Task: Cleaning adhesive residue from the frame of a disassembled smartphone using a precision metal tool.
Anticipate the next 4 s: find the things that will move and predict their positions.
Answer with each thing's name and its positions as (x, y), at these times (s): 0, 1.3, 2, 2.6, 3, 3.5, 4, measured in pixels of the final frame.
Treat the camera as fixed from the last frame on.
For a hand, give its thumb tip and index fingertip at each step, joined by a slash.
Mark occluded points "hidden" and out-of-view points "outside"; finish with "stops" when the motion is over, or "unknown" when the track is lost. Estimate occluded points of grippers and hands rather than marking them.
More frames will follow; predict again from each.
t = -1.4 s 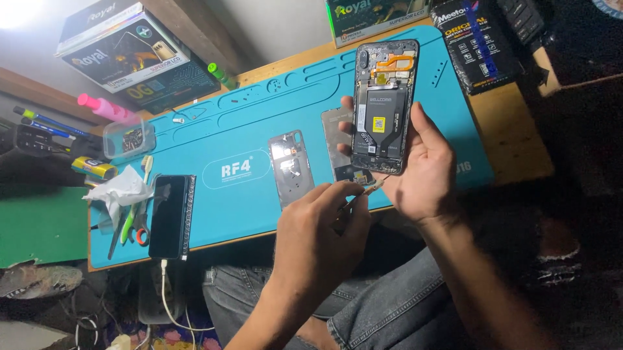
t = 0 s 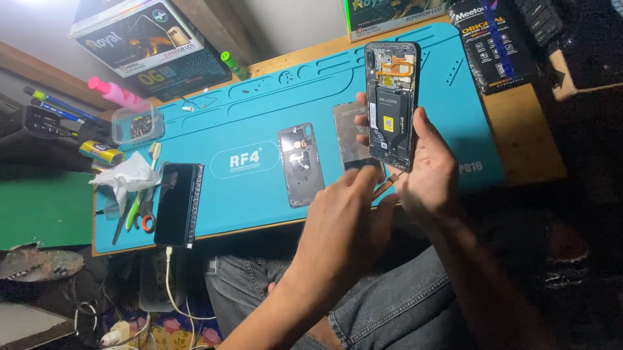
opened smartphone with exposed battery: (391, 107) (390, 107) (396, 104) (404, 101) (411, 96) (410, 98) (399, 103)
precision metal tool: (378, 193) (380, 190) (383, 192) (381, 182) (385, 187) (388, 190) (395, 185)
left hand: (387, 191)/(373, 203) (383, 191)/(371, 204) (389, 191)/(374, 207) (391, 185)/(385, 182) (389, 191)/(389, 184) (390, 193)/(390, 191) (397, 190)/(381, 210)
right hand: (421, 111)/(374, 94) (419, 111)/(373, 93) (425, 110)/(378, 91) (439, 101)/(384, 83) (449, 95)/(390, 77) (448, 97)/(387, 80) (432, 107)/(380, 89)

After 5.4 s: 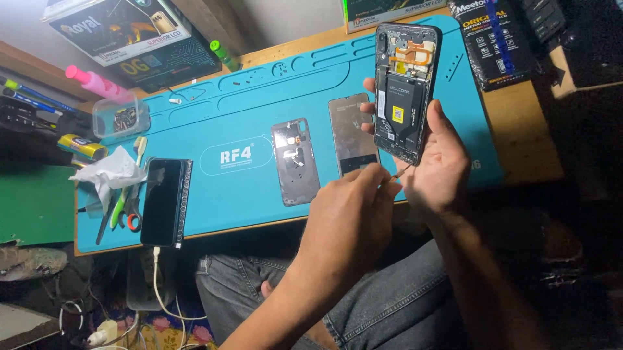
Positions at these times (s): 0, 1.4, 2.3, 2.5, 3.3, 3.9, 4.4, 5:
opened smartphone with exposed battery: (406, 94) (421, 86) (416, 90) (418, 89) (407, 94) (412, 93) (414, 92) (422, 92)
precision metal tool: (391, 180) (412, 162) (385, 186) (386, 187) (392, 189) (395, 181) (401, 179) (392, 163)
left hand: (389, 188)/(382, 192) (416, 168)/(406, 169) (388, 186)/(389, 184) (391, 186)/(391, 185) (400, 193)/(391, 187) (393, 190)/(384, 195) (398, 185)/(381, 202) (405, 179)/(398, 177)
right hand: (436, 105)/(386, 79) (454, 99)/(402, 72) (452, 95)/(397, 70) (455, 95)/(399, 69) (441, 104)/(389, 79) (443, 102)/(391, 78) (445, 103)/(395, 75) (458, 95)/(405, 68)

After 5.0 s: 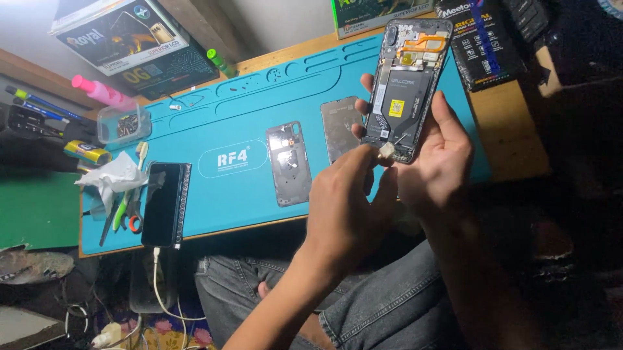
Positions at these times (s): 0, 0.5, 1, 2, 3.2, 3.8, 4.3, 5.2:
opened smartphone with exposed battery: (405, 91) (399, 87) (377, 98) (372, 101) (379, 104) (382, 101) (388, 97) (380, 97)
precision metal tool: (378, 160) (393, 162) (390, 165) (381, 167) (373, 164) (276, 159) (304, 178) (341, 182)
left hand: (390, 176)/(384, 174) (395, 169)/(394, 164) (386, 172)/(376, 176) (381, 173)/(371, 177) (372, 169)/(369, 175) (276, 168)/(277, 172) (307, 179)/(309, 172) (345, 183)/(349, 180)
right hand: (439, 94)/(389, 69) (434, 97)/(382, 73) (403, 108)/(361, 86) (397, 110)/(360, 89) (396, 118)/(369, 88) (403, 108)/(374, 77) (413, 99)/(376, 74) (403, 102)/(360, 83)

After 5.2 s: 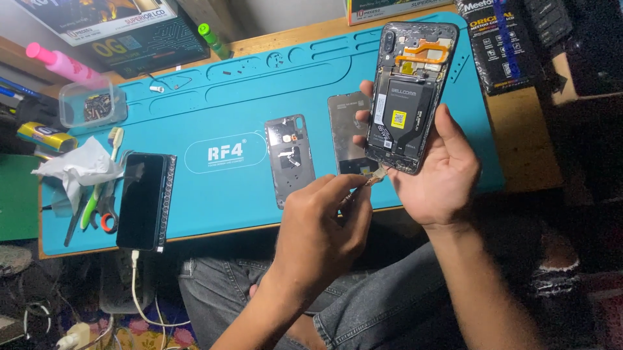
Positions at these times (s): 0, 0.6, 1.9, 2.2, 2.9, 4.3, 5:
opened smartphone with exposed battery: (410, 97) (400, 103) (403, 101) (416, 98) (424, 95) (427, 97) (441, 88)
precision metal tool: (360, 190) (380, 177) (381, 179) (386, 197) (378, 188) (382, 188) (382, 184)
left hand: (365, 192)/(369, 188) (381, 187)/(367, 187) (382, 185)/(365, 197) (391, 199)/(375, 209) (386, 186)/(377, 193) (393, 185)/(373, 200) (394, 187)/(387, 181)
right hand: (441, 107)/(385, 79) (429, 113)/(382, 86) (435, 111)/(386, 82) (447, 107)/(395, 78) (462, 102)/(402, 72) (459, 118)/(402, 78) (476, 104)/(420, 65)

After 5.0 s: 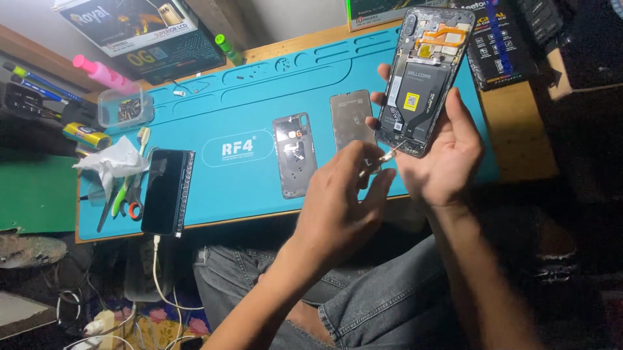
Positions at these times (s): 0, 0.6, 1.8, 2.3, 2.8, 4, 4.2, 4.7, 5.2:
opened smartphone with exposed battery: (423, 81) (414, 85) (416, 86) (402, 94) (402, 97) (404, 95) (404, 95) (386, 99) (390, 99)
precision metal tool: (373, 168) (372, 150) (356, 156) (366, 155) (289, 166) (346, 179) (348, 178) (363, 171) (364, 168)
left hand: (383, 171)/(377, 166) (391, 156)/(389, 157) (370, 162)/(368, 165) (377, 158)/(375, 153) (297, 171)/(289, 174) (351, 180)/(355, 174) (354, 182)/(357, 175) (362, 179)/(353, 185) (365, 171)/(352, 185)
right hand: (453, 93)/(406, 62) (445, 95)/(394, 68) (449, 91)/(399, 66) (432, 97)/(384, 76) (428, 97)/(391, 70) (435, 95)/(386, 72) (434, 98)/(382, 76) (418, 107)/(372, 83) (419, 107)/(375, 84)

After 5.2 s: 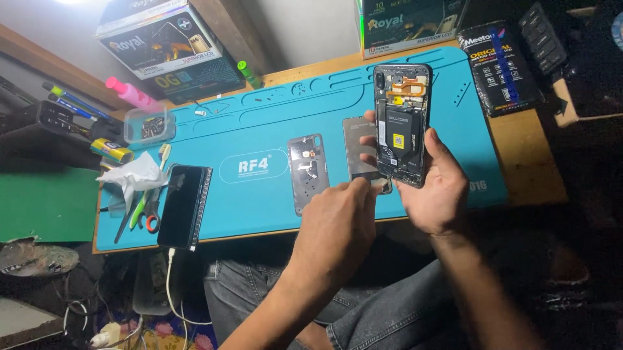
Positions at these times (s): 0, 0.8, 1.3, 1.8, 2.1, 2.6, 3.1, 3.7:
opened smartphone with exposed battery: (402, 124) (409, 121) (411, 118) (424, 112) (422, 114) (414, 116) (404, 118) (401, 117)
precision metal tool: (377, 189) (374, 188) (374, 189) (305, 160) (303, 171) (267, 144) stops
left hand: (377, 192)/(364, 205) (378, 200)/(367, 191) (376, 195)/(360, 207) (312, 184)/(310, 165) (300, 186)/(294, 195) (268, 154)/(270, 127) (271, 151)/(269, 138) (271, 150)/(270, 139)
right hand: (430, 133)/(387, 110) (436, 130)/(391, 106) (440, 126)/(393, 103) (452, 117)/(410, 92) (449, 117)/(409, 93) (442, 117)/(400, 95) (432, 119)/(391, 100) (429, 115)/(390, 98)

